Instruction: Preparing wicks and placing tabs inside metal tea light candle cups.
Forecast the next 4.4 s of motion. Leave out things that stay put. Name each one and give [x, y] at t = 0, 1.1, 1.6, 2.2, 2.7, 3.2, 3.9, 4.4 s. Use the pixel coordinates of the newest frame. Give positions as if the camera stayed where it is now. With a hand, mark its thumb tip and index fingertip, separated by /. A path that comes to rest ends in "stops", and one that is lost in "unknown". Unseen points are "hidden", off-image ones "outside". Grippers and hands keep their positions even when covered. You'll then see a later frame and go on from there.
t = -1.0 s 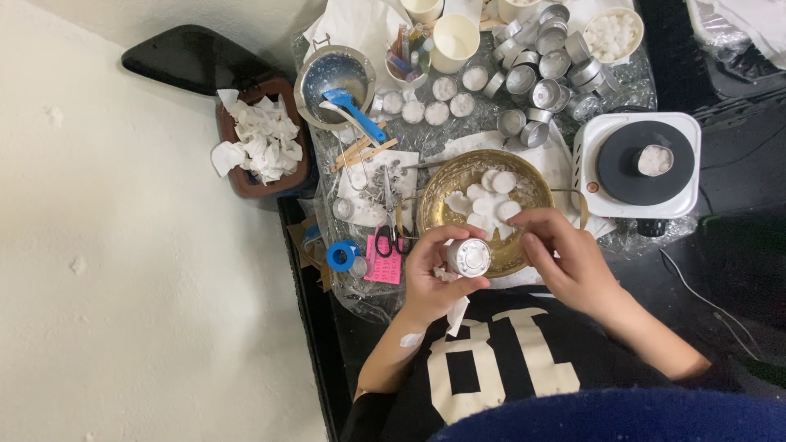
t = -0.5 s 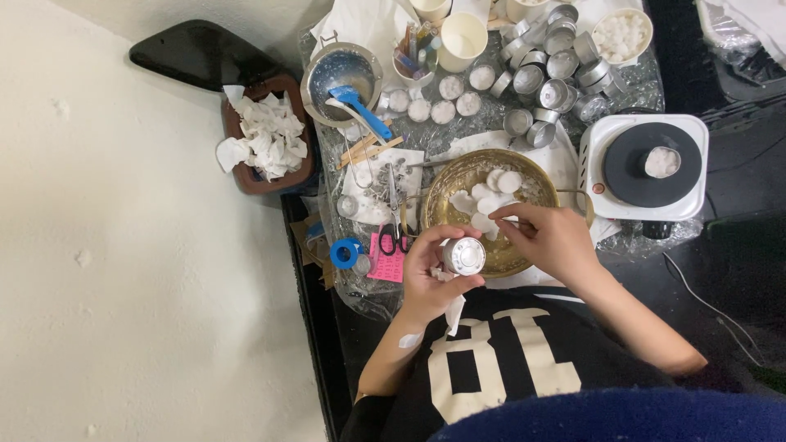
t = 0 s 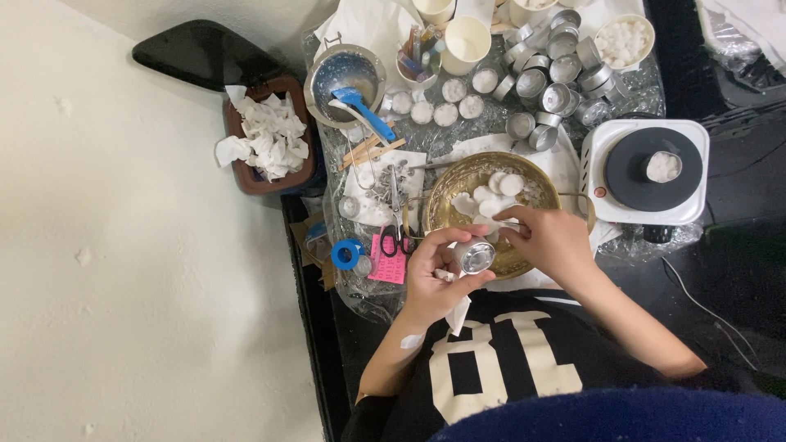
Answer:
metal tea light cup: [475, 255] [482, 265] [488, 266] [490, 266] [491, 271] [498, 274] [494, 265] [492, 263]
white paper tissue: [456, 309] [468, 311] [472, 312] [474, 313] [476, 315] [454, 244] [428, 240] [421, 241]
thin metal pin: [506, 223] [502, 253] [503, 250] [509, 256] [510, 259] [518, 243] [528, 225] hidden
left hand: [489, 278]/[469, 238] [502, 286]/[473, 246] [508, 286]/[476, 250] [507, 288]/[476, 247] [509, 295]/[480, 253] [517, 301]/[490, 255] [506, 276]/[481, 236] [495, 267]/[483, 250]
right hand: [502, 236]/[497, 213] [521, 263]/[516, 253] [527, 256]/[517, 248] [534, 258]/[524, 252] [534, 259]/[522, 256] [531, 259]/[520, 255] [516, 232]/[527, 223] [526, 263]/[517, 244]

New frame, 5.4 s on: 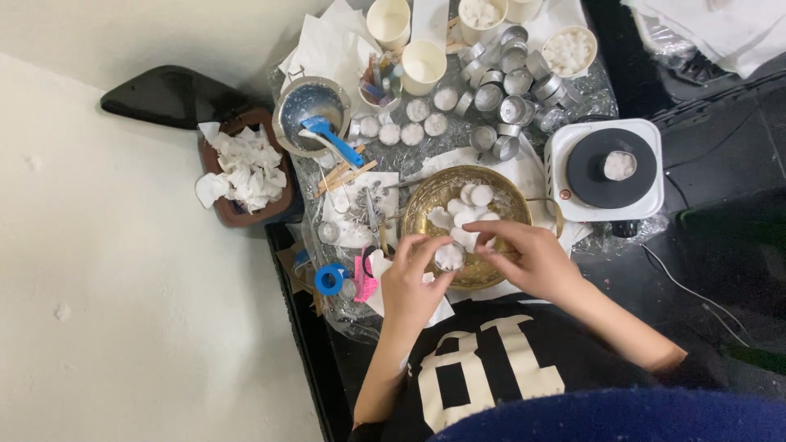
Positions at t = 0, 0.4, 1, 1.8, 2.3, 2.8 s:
metal tea light cup: [450, 257] [476, 250] [565, 241] [496, 271] [502, 274] [627, 211]
white paper tissue: [393, 282] [404, 279] [433, 281] [481, 248] [476, 258] [405, 244]
left hand: [452, 271]/[449, 240] [468, 268]/[468, 238] [429, 243]/[421, 217] [460, 261]/[475, 238] [478, 263]/[476, 261] [384, 255]/[383, 245]
right hand: [480, 253]/[468, 222] [476, 274]/[477, 228] [565, 260]/[571, 221] [484, 282]/[488, 244] [494, 290]/[495, 257] [617, 228]/[651, 194]

